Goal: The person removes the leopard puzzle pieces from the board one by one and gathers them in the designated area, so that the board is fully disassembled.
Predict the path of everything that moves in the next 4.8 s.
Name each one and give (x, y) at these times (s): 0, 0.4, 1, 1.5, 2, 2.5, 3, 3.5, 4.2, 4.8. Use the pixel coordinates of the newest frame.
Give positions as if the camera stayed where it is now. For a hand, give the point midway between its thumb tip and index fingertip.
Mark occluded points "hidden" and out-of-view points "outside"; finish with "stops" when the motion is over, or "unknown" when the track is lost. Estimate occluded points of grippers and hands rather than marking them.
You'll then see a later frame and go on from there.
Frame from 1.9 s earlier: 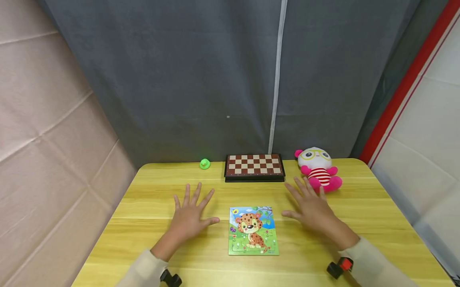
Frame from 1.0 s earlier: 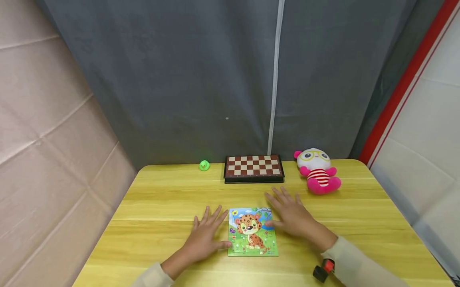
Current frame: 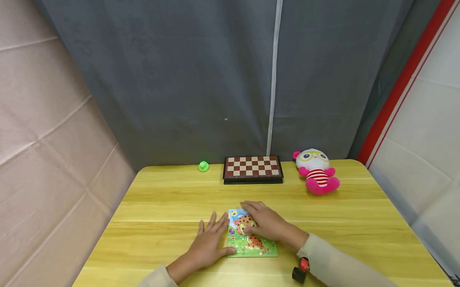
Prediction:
right hand: (241, 218) (237, 220) (234, 220) (233, 223) (234, 224) (234, 223) (234, 222) (234, 217) (237, 213) (241, 208)

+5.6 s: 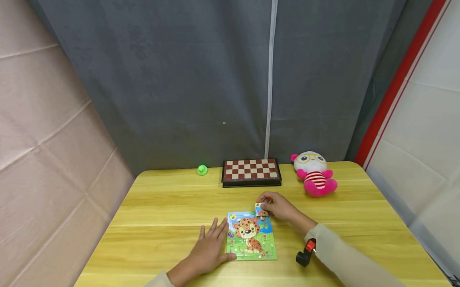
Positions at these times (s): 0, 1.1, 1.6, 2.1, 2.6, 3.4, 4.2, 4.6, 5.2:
butterfly and leopard ear puzzle piece: (262, 210) (279, 208) (279, 209) (280, 209) (280, 209) (280, 210) hidden hidden (280, 209)
right hand: (259, 206) (278, 205) (279, 206) (279, 206) (279, 206) (278, 206) (268, 207) (259, 211) (246, 218)

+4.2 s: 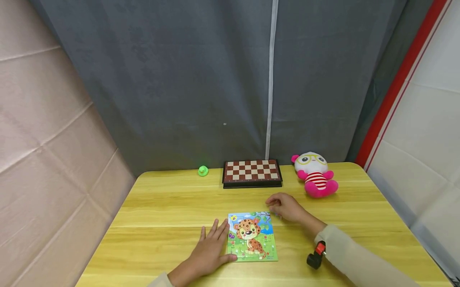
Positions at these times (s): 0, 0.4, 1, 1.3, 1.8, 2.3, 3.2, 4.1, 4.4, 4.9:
right hand: (268, 208) (260, 212) (247, 219) (243, 222) (241, 226) (241, 228) (243, 225) (244, 221) (244, 220) (246, 218)

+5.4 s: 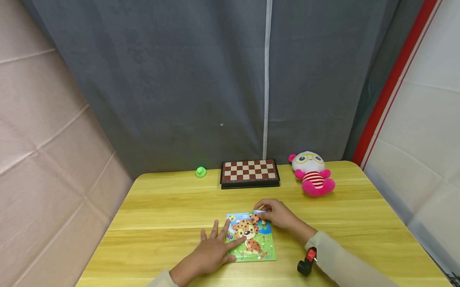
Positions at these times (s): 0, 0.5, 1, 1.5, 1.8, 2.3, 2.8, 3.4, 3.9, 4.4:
leopard forehead puzzle piece: (259, 216) (274, 213) (285, 211) (293, 210) stops
right hand: (256, 214) (271, 210) (283, 207) (291, 206) (293, 206) (291, 208) stops

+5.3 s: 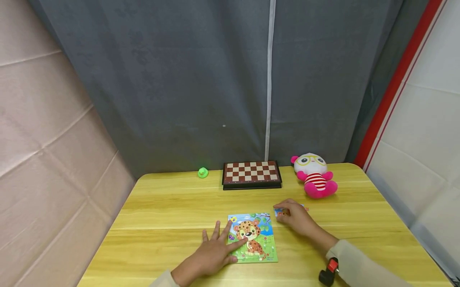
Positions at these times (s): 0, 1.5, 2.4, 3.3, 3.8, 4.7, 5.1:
blue and green foliage puzzle piece: (264, 221) (264, 221) (263, 222) (263, 221) (263, 220) (268, 219) (274, 219)
right hand: (276, 213) (258, 231) (258, 232) (260, 223) (260, 223) (267, 219) (276, 218)

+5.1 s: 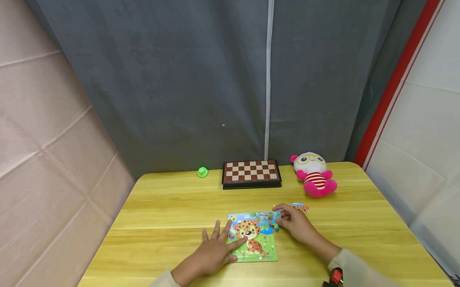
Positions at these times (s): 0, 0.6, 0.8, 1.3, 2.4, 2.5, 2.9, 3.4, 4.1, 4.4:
blue and green foliage puzzle piece: (274, 218) (287, 217) (293, 216) (309, 213) (318, 210) stops
right hand: (275, 217) (290, 216) (295, 215) (311, 211) (322, 207) stops

